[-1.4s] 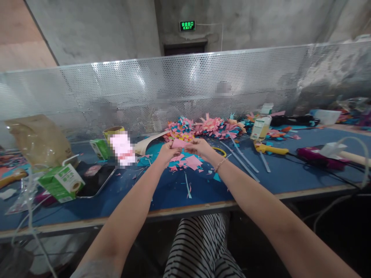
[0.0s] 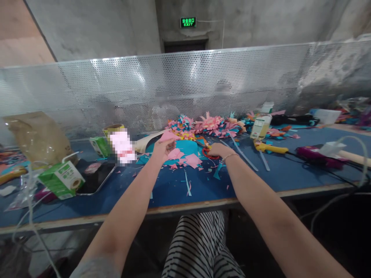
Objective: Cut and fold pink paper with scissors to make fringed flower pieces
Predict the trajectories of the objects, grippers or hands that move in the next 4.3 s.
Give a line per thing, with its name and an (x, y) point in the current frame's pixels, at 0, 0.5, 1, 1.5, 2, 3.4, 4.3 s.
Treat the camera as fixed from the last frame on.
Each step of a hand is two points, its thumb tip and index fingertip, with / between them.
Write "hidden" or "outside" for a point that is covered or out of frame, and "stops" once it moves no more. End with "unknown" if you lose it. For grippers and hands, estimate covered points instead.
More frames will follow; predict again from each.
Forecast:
red and yellow scissors: (209, 151) (203, 145) (191, 146) (191, 146) (190, 146) (197, 144) (192, 146)
left hand: (175, 139)/(172, 138) (172, 137)/(168, 135) (171, 135)/(167, 133) (172, 136)/(168, 132) (172, 136)/(169, 133) (171, 139)/(167, 138) (170, 136)/(171, 138)
right hand: (209, 154)/(211, 154) (197, 146)/(203, 147) (186, 149)/(190, 150) (186, 150)/(190, 150) (186, 149)/(190, 150) (191, 144)/(199, 144) (187, 150)/(194, 149)

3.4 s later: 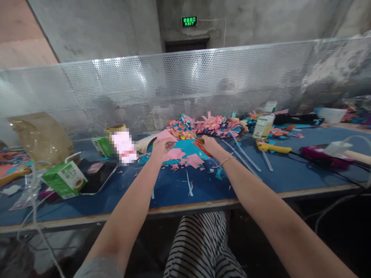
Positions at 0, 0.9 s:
right hand: (193, 143)/(200, 144) (189, 150)/(195, 149)

